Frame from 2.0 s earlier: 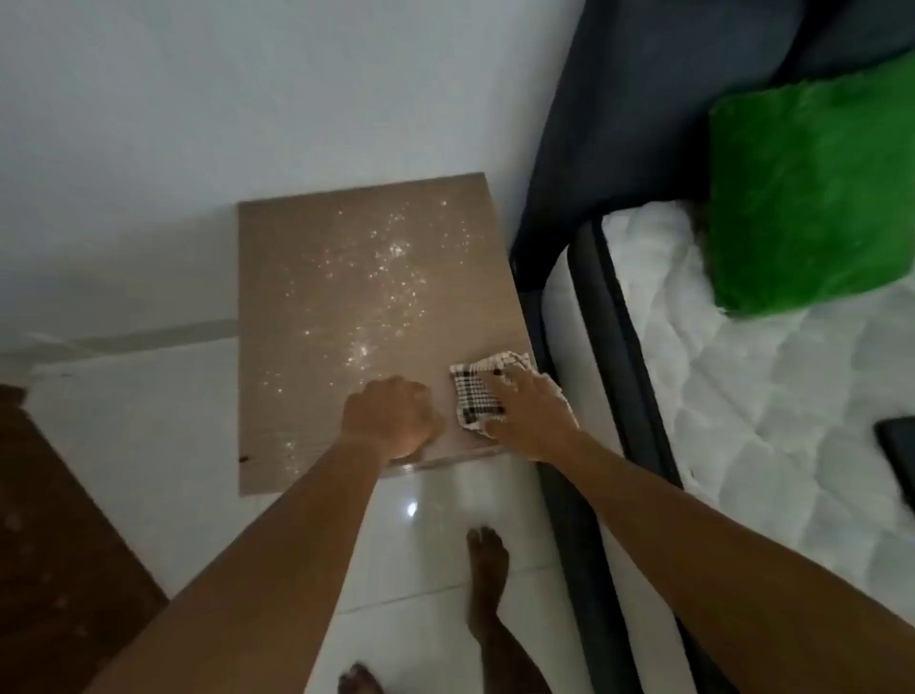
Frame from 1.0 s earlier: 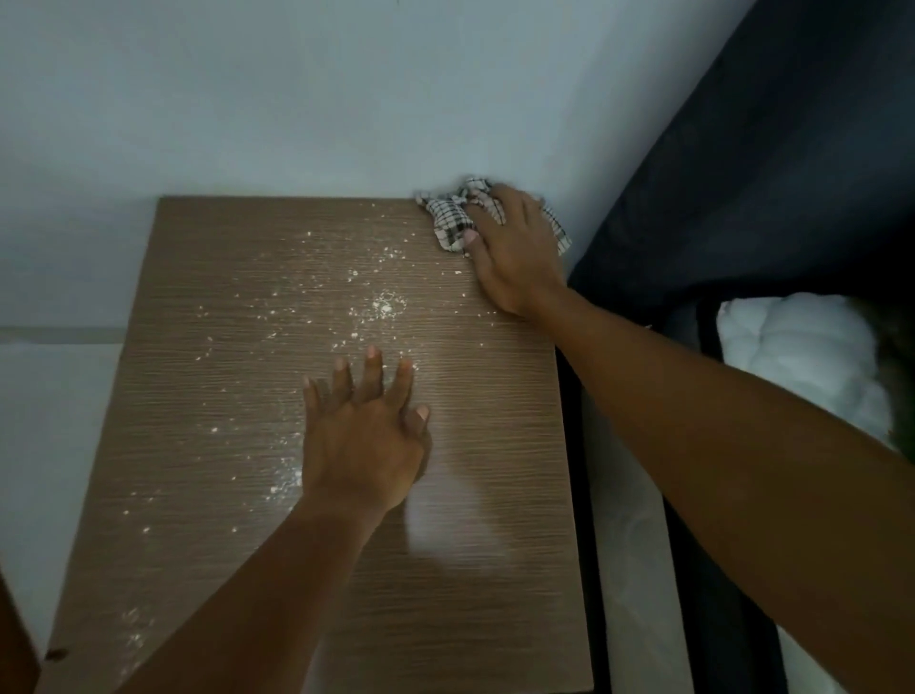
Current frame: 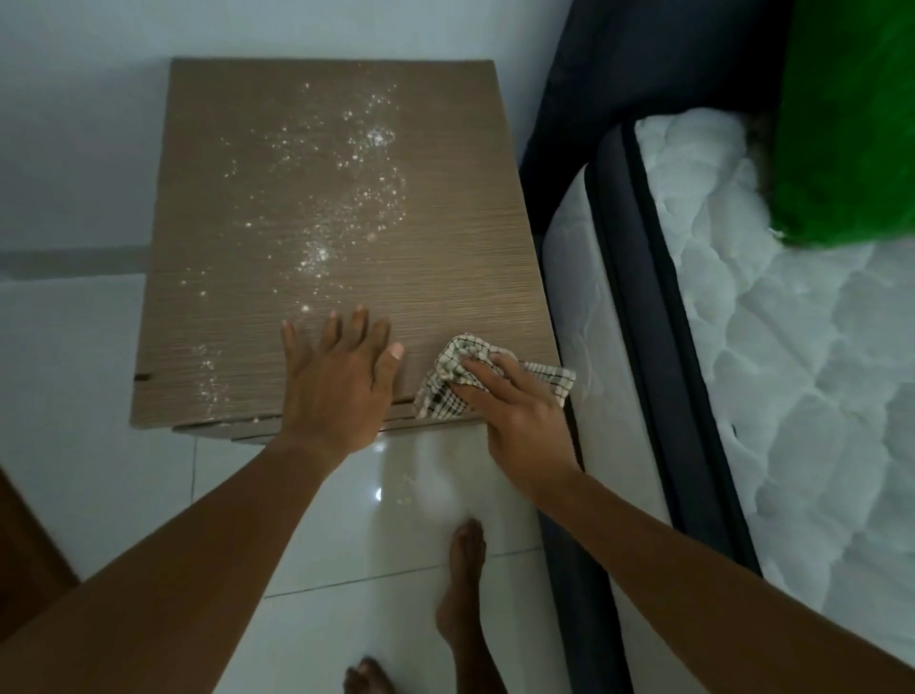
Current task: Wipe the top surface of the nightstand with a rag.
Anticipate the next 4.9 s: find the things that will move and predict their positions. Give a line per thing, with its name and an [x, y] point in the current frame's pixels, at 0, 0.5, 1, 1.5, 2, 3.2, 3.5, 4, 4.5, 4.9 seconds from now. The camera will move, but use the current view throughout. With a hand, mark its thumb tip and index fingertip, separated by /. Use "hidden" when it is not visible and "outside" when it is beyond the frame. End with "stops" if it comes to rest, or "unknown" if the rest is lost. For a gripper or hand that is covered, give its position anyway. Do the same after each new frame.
checkered rag: [483, 378] [425, 154] [387, 69] [364, 142] [358, 363] [288, 75] [262, 117] [280, 302] [202, 336] [168, 40]
left hand: [394, 344]/[383, 320] [342, 230]/[314, 199] [326, 175]/[304, 170] [317, 156]/[300, 164] [293, 347]/[295, 330] [199, 177]/[186, 190] [185, 169]/[178, 191] [165, 297]/[176, 302] [125, 339]/[139, 330] [144, 242]/[155, 227]
right hand: [494, 410]/[455, 383] [438, 170]/[438, 114] [375, 66]/[377, 51] [355, 161]/[339, 143] [343, 394]/[315, 364] [269, 76]/[273, 53] [244, 134]/[239, 109] [257, 331]/[248, 295] [244, 345]/[216, 315] [195, 57]/[182, 21]

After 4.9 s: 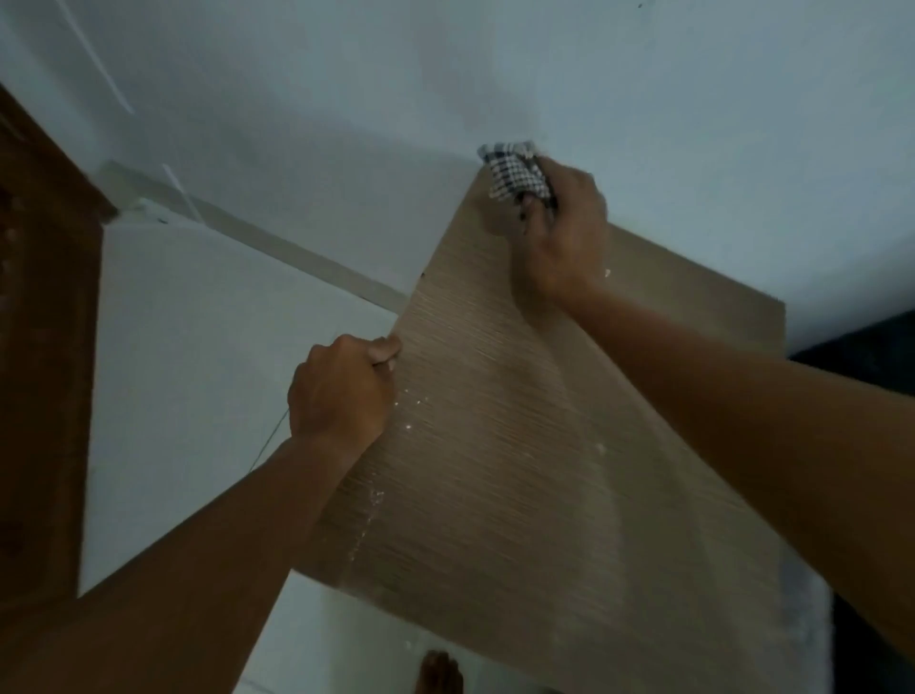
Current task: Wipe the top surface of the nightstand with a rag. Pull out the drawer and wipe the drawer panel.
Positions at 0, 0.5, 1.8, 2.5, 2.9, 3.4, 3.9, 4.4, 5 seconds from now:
checkered rag: [518, 175] [471, 238] [373, 605] [543, 640] outside outside [466, 634] [309, 600] outside
left hand: [387, 349]/[400, 333] [395, 345]/[401, 327] [216, 652]/[265, 564] outside/[476, 644] outside/[609, 688] outside/[486, 659] [341, 650]/[325, 590] [202, 615]/[289, 574] outside/[446, 680]
right hand: [534, 201]/[539, 163] [442, 245]/[442, 222] [376, 630]/[333, 587] [502, 648]/[533, 587] [654, 682]/[705, 682] outside [443, 636]/[473, 613] [311, 618]/[308, 563] outside

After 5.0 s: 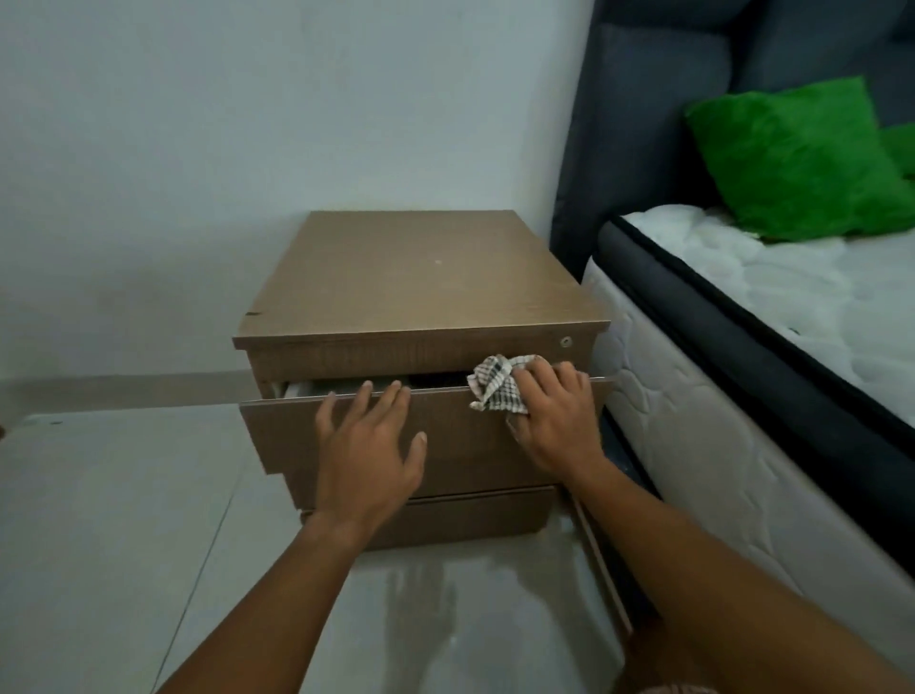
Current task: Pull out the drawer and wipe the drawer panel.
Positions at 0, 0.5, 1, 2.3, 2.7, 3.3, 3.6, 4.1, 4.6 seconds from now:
checkered rag: [508, 384] [593, 431] [605, 396] [504, 418] [402, 444] [320, 425] [324, 466] [260, 402] [340, 472]
left hand: [420, 432]/[402, 390] [452, 405]/[442, 395] [441, 405]/[446, 384] [430, 374]/[443, 388] [354, 378]/[361, 397] [258, 399]/[265, 356] [230, 418]/[254, 402] [195, 433]/[245, 414] [308, 515]/[296, 470]
right hand: [514, 407]/[519, 377] [617, 401]/[602, 404] [598, 380]/[588, 385] [451, 421]/[474, 397] [393, 466]/[373, 443] [308, 464]/[291, 437] [348, 491]/[307, 472] [265, 434]/[245, 399] [334, 495]/[319, 456]

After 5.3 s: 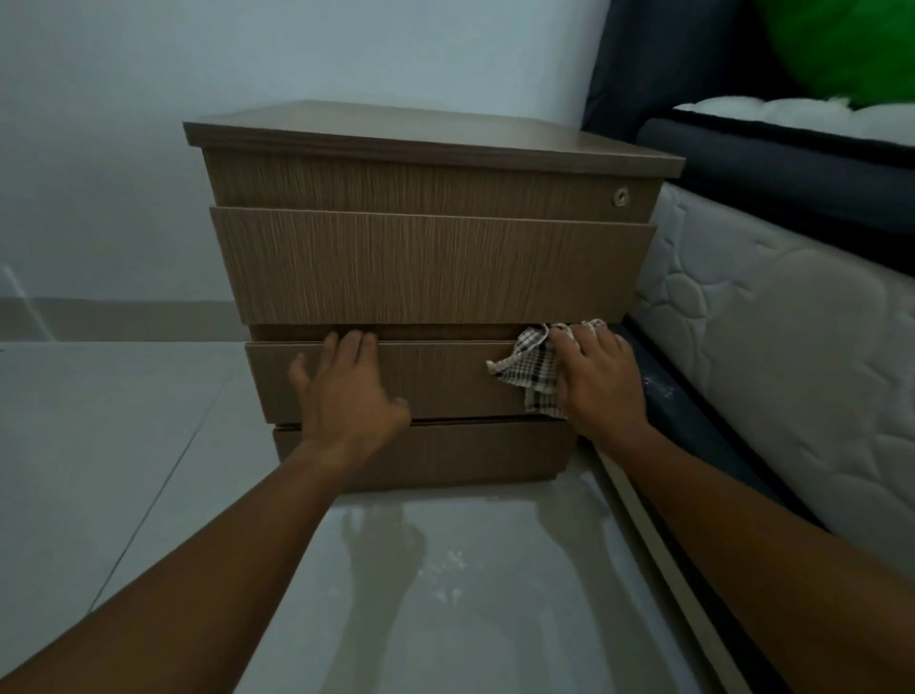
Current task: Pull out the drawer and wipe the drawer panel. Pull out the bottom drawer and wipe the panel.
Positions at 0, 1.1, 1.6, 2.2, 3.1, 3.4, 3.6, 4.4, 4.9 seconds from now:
checkered rag: [546, 365] [349, 376] [308, 410] [536, 356] [574, 418] [453, 434] [395, 449] [527, 416] [536, 409]
wooden middle drawer: [436, 379] [433, 389] [417, 392] [432, 396] [436, 403] [437, 404] [428, 406] [400, 399] [400, 399]
wooden bottom drawer: [429, 454] [429, 454] [429, 454] [429, 454] [429, 454] [429, 454] [429, 454] [429, 454] [389, 448]
left hand: [401, 401]/[373, 341] [240, 376]/[264, 325] [258, 355]/[265, 333] [439, 390]/[415, 349] [455, 386]/[437, 349] [418, 405]/[414, 345] [377, 428]/[370, 352] [388, 461]/[391, 423] [357, 494]/[347, 429]
right hand: [563, 365]/[558, 335] [344, 389]/[340, 350] [310, 455]/[273, 425] [508, 376]/[520, 338] [588, 418]/[577, 415] [471, 428]/[450, 426] [411, 429]/[389, 430] [525, 414]/[542, 394] [548, 409]/[550, 389]

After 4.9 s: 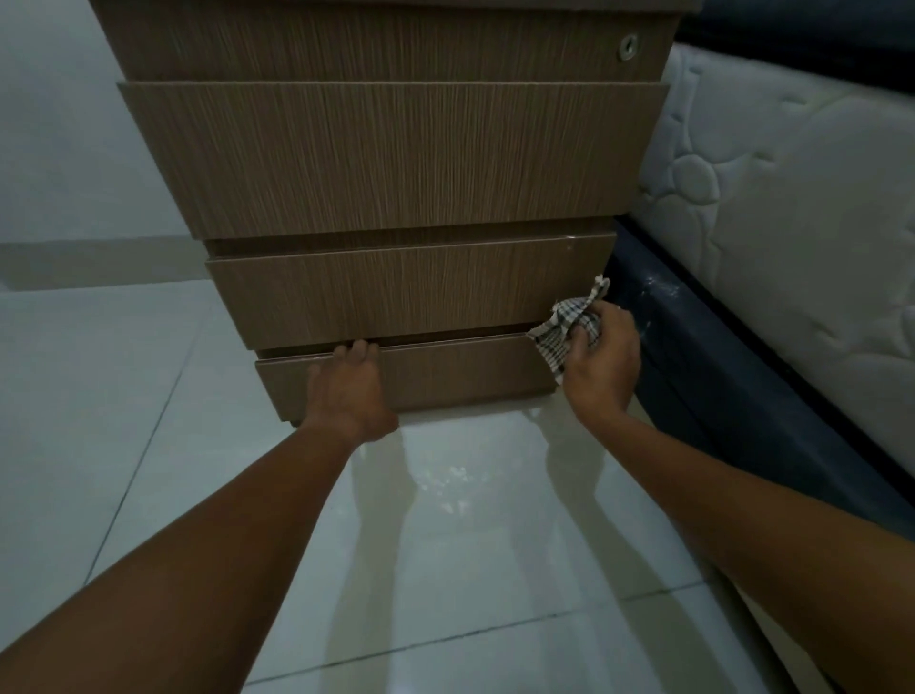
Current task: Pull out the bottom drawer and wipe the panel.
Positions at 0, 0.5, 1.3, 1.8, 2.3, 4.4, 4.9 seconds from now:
checkered rag: [569, 329] [536, 408] [309, 410] [365, 438] [370, 415] [576, 421] [460, 436]
wooden bottom drawer: [417, 375] [453, 435] [468, 441] [471, 430] [473, 420] [454, 410] [449, 394]
left hand: [390, 417]/[376, 356] [396, 413]/[406, 398] [212, 422]/[245, 379] [319, 401]/[335, 378] [324, 386]/[347, 388] [466, 380]/[479, 380] [458, 376]/[476, 372]
right hand: [581, 329]/[584, 307] [501, 390]/[504, 396] [280, 441]/[280, 445] [403, 475]/[385, 466] [392, 449]/[351, 434] [612, 402]/[602, 401] [479, 417]/[449, 410]

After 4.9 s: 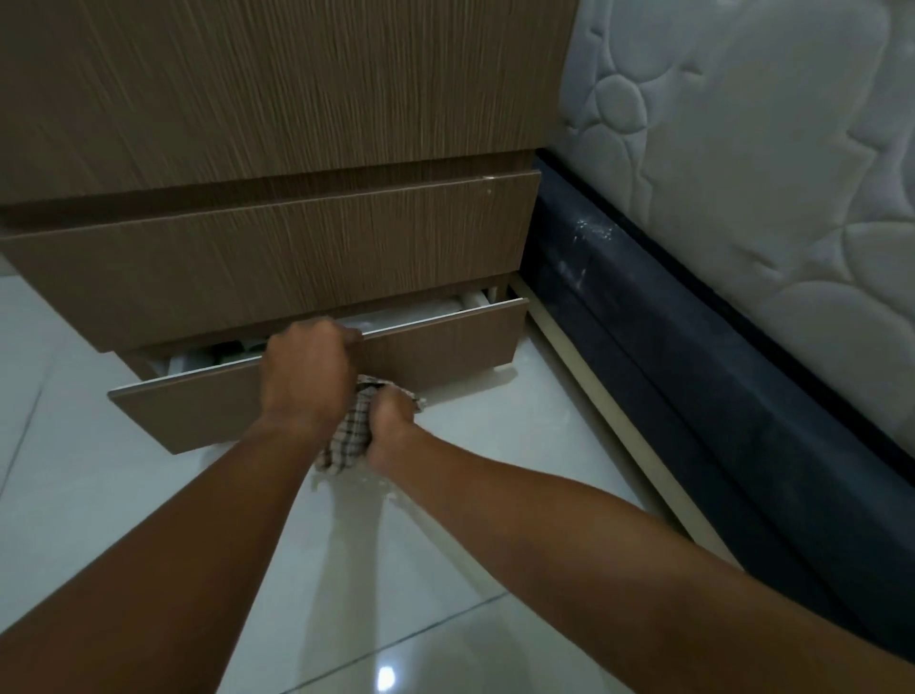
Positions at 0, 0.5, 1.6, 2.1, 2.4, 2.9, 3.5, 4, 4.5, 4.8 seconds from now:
checkered rag: [360, 418] [471, 368] hidden hidden [198, 428] [281, 421] [452, 393] [486, 239] [507, 270] [451, 312]
wooden bottom drawer: [336, 373] [346, 369] [326, 357] stops
left hand: [338, 352]/[362, 343] [288, 408]/[299, 351] [260, 432]/[240, 441] [161, 437]/[141, 383] [141, 428]/[162, 378] [173, 408]/[167, 391] [397, 364]/[400, 366] [421, 264]/[416, 193] [394, 295]/[380, 199] [402, 303]/[381, 197]
right hand: [379, 393]/[343, 390] [494, 340]/[480, 348] unknown

